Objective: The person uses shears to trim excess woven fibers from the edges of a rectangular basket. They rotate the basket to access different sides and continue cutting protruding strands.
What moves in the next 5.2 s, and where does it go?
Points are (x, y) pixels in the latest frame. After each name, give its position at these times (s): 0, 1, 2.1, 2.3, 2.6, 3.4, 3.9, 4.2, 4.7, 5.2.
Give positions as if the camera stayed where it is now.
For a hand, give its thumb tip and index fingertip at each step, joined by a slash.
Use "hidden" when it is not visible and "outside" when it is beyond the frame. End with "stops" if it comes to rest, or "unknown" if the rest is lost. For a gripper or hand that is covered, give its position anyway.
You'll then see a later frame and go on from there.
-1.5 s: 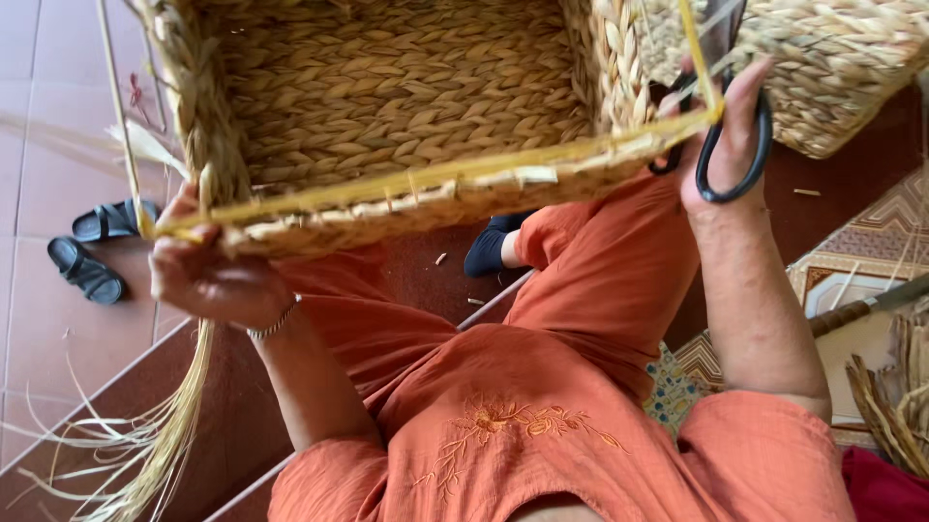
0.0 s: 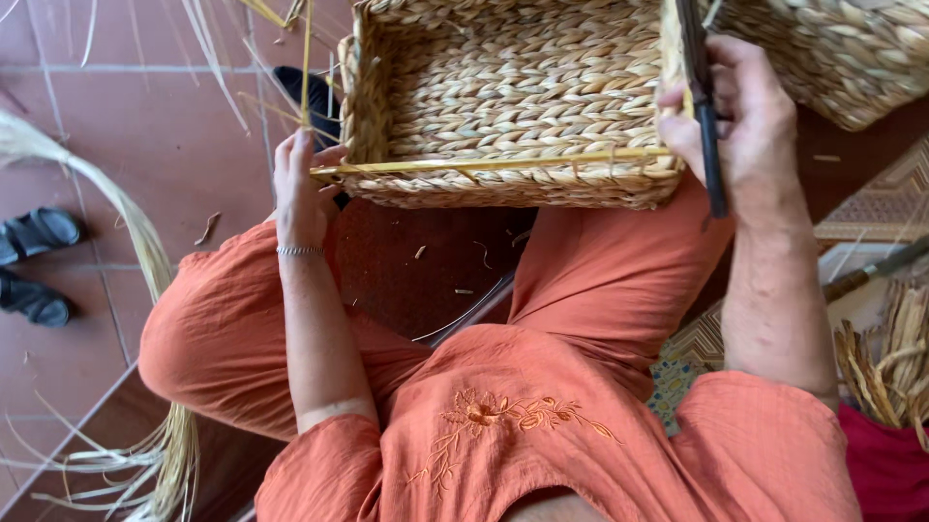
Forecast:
unfinished woven basket with yellow frame: (511, 94) (482, 113) (439, 124) (403, 134) (402, 152) (414, 140) (394, 139) (353, 205) (441, 182) (441, 182)
black-handled shears: (703, 94) (657, 93) (608, 23) (618, 43) (642, 95) (590, 84) (573, 105) (546, 204) (491, 236) (469, 244)
left hand: (299, 135)/(308, 134) (578, 199)/(533, 135) (215, 175)/(227, 198) (138, 143)/(166, 174) unknown
right hand: (671, 114)/(701, 56) (627, 94)/(654, 61) outside unknown

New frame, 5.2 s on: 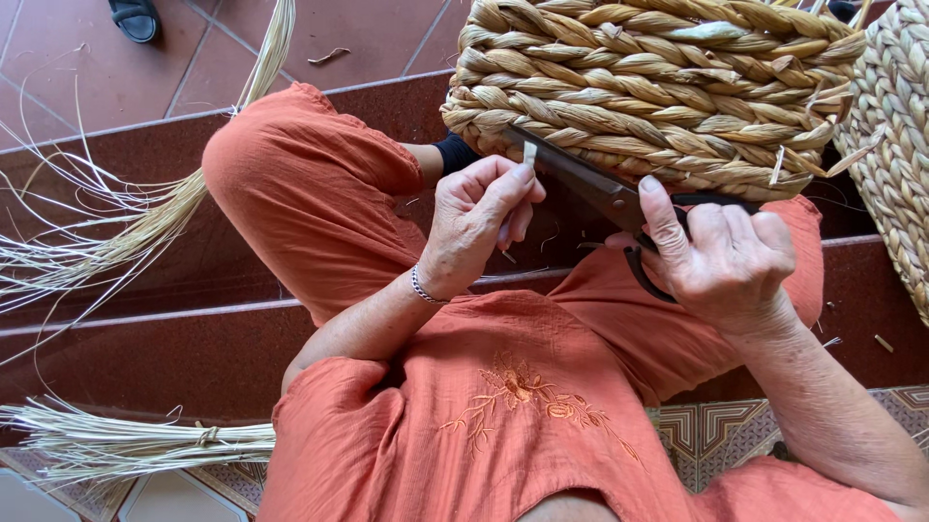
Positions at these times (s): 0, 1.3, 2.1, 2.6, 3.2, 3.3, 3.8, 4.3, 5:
black-handled shears: (631, 210) (777, 194) (914, 230) (858, 259) (775, 222) (773, 225) (894, 234) (853, 252) (818, 241)
left hand: (522, 173)/(534, 202) (643, 67)/(658, 63) (653, 38)/(650, 37) (718, 110)/(704, 118) (722, 119)/(719, 114) (721, 114)/(718, 112) (729, 43)/(735, 47) (737, 84)/(726, 84) (746, 88)/(753, 82)
right hand: (635, 234)/(650, 180) (745, 259)/(805, 169) (840, 283)/outside (807, 316)/(882, 243) (754, 286)/(798, 208) (753, 286)/(795, 212) (822, 284)/(911, 222) (806, 309)/(878, 233) (783, 306)/(851, 232)

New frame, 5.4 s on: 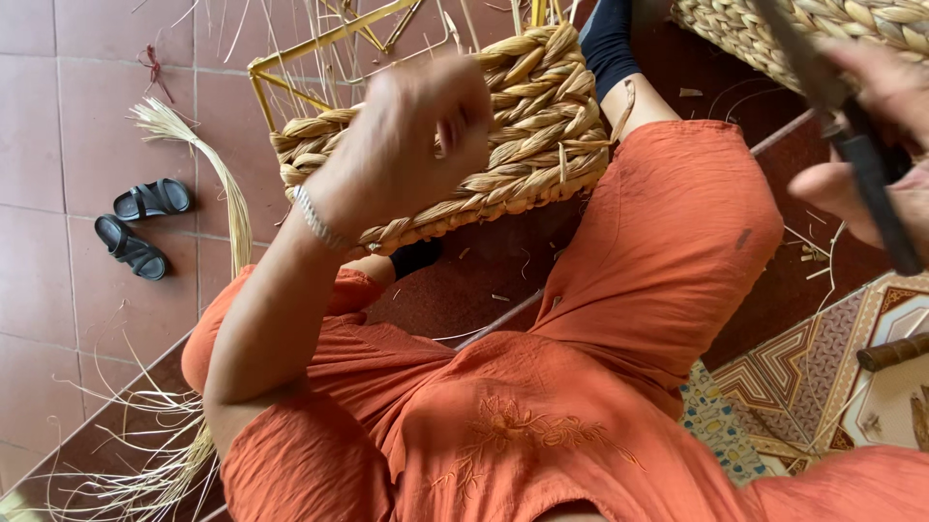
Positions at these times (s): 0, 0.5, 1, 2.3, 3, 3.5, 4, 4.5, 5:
black-handled shears: (839, 116) (805, 186) (735, 202) (667, 189) (730, 177) (748, 168) (728, 157) (642, 101) (616, 124)
left hand: (475, 123)/(477, 125) (612, 150)/(611, 118) (592, 104)/(578, 96) (574, 61)/(559, 62) (633, 82)/(613, 76) (466, 37)/(485, 36) (305, 141)/(268, 111) (300, 108)/(309, 83) (359, 201)/(328, 160)
right hand: (768, 192)/(814, 65) (761, 269)/(821, 181) (714, 271)/(761, 176) (681, 232)/(684, 156) (702, 240)/(760, 148) (707, 221)/(757, 139) (731, 211)/(719, 136) (660, 121)/(638, 61) (641, 123)/(599, 100)

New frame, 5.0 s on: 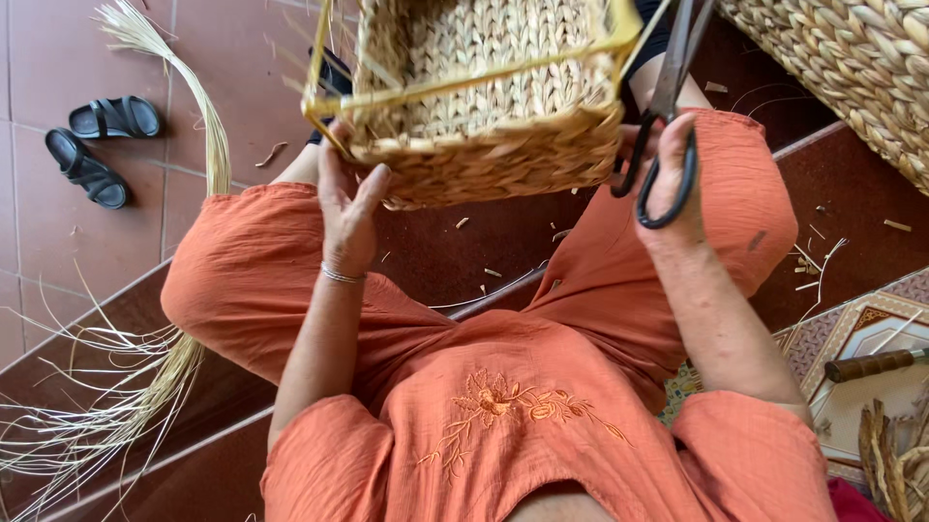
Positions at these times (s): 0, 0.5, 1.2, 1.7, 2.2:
unfinished woven basket with yellow frame: (486, 90) (410, 109) (443, 127) (464, 136) (472, 83)
black-handled shears: (662, 109) (384, 251) (373, 292) (779, 50) hidden
left hand: (373, 164)/(341, 116) (302, 230)/(312, 205) (341, 209)/(363, 196) (303, 205)/(308, 179) (354, 206)/(334, 183)
right hand: (695, 110)/(645, 80) (398, 311)/(411, 209) (394, 336)/(371, 260) (736, 69)/outside unknown

